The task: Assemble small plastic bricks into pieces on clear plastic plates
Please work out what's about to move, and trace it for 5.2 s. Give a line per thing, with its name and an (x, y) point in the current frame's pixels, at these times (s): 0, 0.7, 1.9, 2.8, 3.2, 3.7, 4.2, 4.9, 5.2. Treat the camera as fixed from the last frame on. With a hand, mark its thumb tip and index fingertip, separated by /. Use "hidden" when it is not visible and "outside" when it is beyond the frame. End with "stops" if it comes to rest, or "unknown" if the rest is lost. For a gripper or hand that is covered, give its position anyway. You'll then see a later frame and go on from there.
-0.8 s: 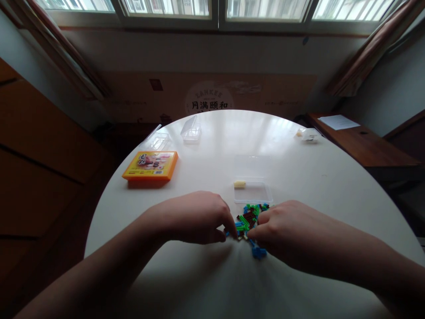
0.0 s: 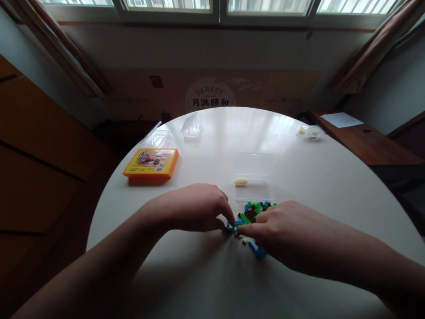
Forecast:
left hand: (222, 230)/(236, 233) (225, 232)/(241, 237) (225, 231)/(233, 238) (226, 234)/(234, 239) (230, 237)/(231, 244) (236, 237)/(237, 245) (236, 193)/(233, 197) stops
right hand: (262, 239)/(251, 247) (264, 236)/(265, 249) (260, 250)/(268, 262) (253, 244)/(259, 251) (273, 198)/(268, 198) (266, 182)/(261, 184) (262, 188)/(255, 191) (258, 190)/(253, 193) (258, 189)/(252, 192)

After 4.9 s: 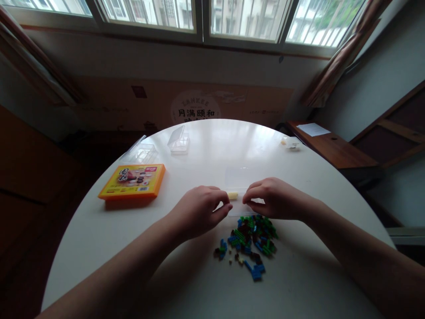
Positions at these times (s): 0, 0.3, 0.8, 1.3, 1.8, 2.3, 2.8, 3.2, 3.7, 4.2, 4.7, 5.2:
tiny cream brick: (240, 273) (240, 273) (240, 273) (240, 273) (239, 197) (239, 197) (238, 197) (238, 195) (238, 196) hidden hidden hidden
tiny cream brick: (230, 262) (230, 262) (230, 262) (230, 262) (230, 262) (230, 262) (230, 262) (230, 262) (230, 262) (230, 262) (235, 232) (239, 204)
left hand: (230, 207)/(227, 211) (230, 207)/(227, 211) (230, 208)/(227, 212) (229, 208)/(226, 211) (229, 208)/(225, 211) (230, 211)/(226, 211) (231, 212)/(226, 213) (231, 212)/(225, 213) (231, 211)/(225, 212) (229, 252)/(229, 266) (228, 254)/(229, 265) (241, 208)/(237, 209)
right hand: (251, 205)/(246, 208) (251, 203)/(245, 206) (248, 202)/(245, 206) (256, 200)/(247, 204) (250, 200)/(241, 201) (250, 198)/(242, 200) (247, 200)/(240, 202) (247, 199)/(239, 199) (247, 199)/(239, 199) (256, 195)/(246, 195) (264, 191)/(251, 191) (252, 209)/(243, 205)

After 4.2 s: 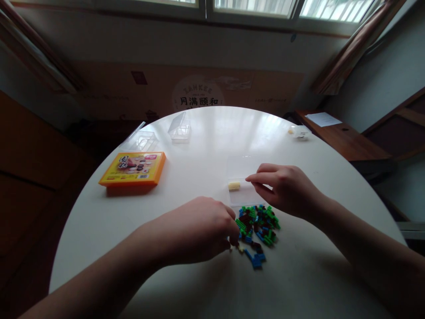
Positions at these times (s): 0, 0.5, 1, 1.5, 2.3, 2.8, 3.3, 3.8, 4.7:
tiny cream brick: (230, 250) (235, 221) (240, 193) (241, 198) (243, 191) stops
left hand: (228, 240)/(228, 254) (226, 242)/(227, 253) (242, 197)/(238, 198) (249, 205)/(240, 205) (248, 196)/(244, 199) (236, 187)/(239, 187) (231, 196)/(227, 194) (229, 196)/(224, 195) (229, 197)/(224, 196)
right hand: (258, 185)/(248, 185) (266, 181)/(252, 180) (253, 199)/(244, 194) (250, 205)/(242, 201) (247, 200)/(243, 194) (248, 191)/(243, 192) (248, 188)/(243, 191) (251, 188)/(245, 190) (247, 190)/(245, 193)

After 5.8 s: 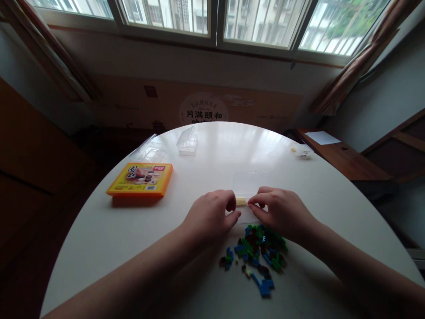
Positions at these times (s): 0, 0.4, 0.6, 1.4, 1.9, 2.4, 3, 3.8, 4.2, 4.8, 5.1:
left hand: (237, 213)/(232, 212) (237, 213)/(232, 212) (237, 213)/(232, 213) (237, 213)/(232, 213) (238, 213)/(233, 213) (241, 215)/(232, 214) (233, 253)/(238, 262) (229, 224)/(228, 227) (234, 210)/(228, 214) (237, 211)/(227, 215) (237, 211)/(231, 210)
right hand: (252, 205)/(249, 209) (252, 205)/(248, 208) (252, 207)/(248, 210) (252, 206)/(248, 210) (252, 206)/(247, 209) (255, 205)/(250, 207) (272, 228)/(277, 238) (255, 290)/(268, 298) (255, 296)/(264, 304) (259, 224)/(254, 226) (258, 204)/(253, 208)

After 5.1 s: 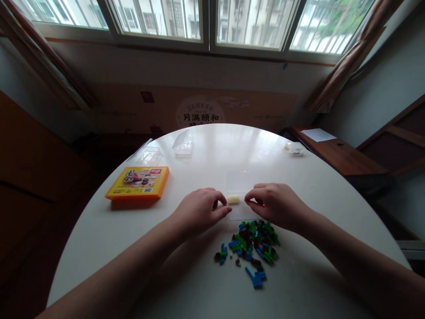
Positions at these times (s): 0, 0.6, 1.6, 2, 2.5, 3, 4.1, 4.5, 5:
left hand: (230, 209)/(225, 208) (230, 209)/(226, 208) (231, 209)/(227, 208) (231, 209)/(227, 209) (232, 210)/(227, 208) (231, 209)/(226, 208) (230, 253)/(234, 262) (230, 252)/(232, 261) (240, 214)/(234, 214)
right hand: (251, 202)/(247, 205) (248, 204)/(246, 206) (246, 203)/(244, 207) (245, 202)/(244, 206) (247, 202)/(244, 206) (246, 202)/(243, 205) (258, 198)/(255, 200) (260, 197)/(255, 198) (258, 202)/(252, 203)

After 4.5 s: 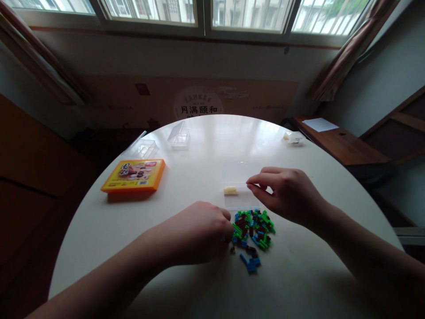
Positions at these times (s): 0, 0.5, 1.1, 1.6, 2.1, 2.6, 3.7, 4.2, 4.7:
tiny cream brick: hidden hidden (238, 202) (241, 201) (240, 193) hidden hidden hidden hidden
left hand: (224, 241)/(226, 250) (233, 204)/(227, 205) (240, 204)/(235, 206) (243, 200)/(236, 207) (239, 196)/(242, 199) (224, 193)/(225, 192) (225, 199)/(222, 196) stops
right hand: (254, 187)/(250, 189) (251, 192)/(246, 193) (248, 206)/(242, 202) (245, 208)/(241, 204) (247, 198)/(240, 193) (250, 193)/(247, 195) (244, 197)/(239, 201) (246, 194)/(241, 198) (249, 195)/(244, 198)

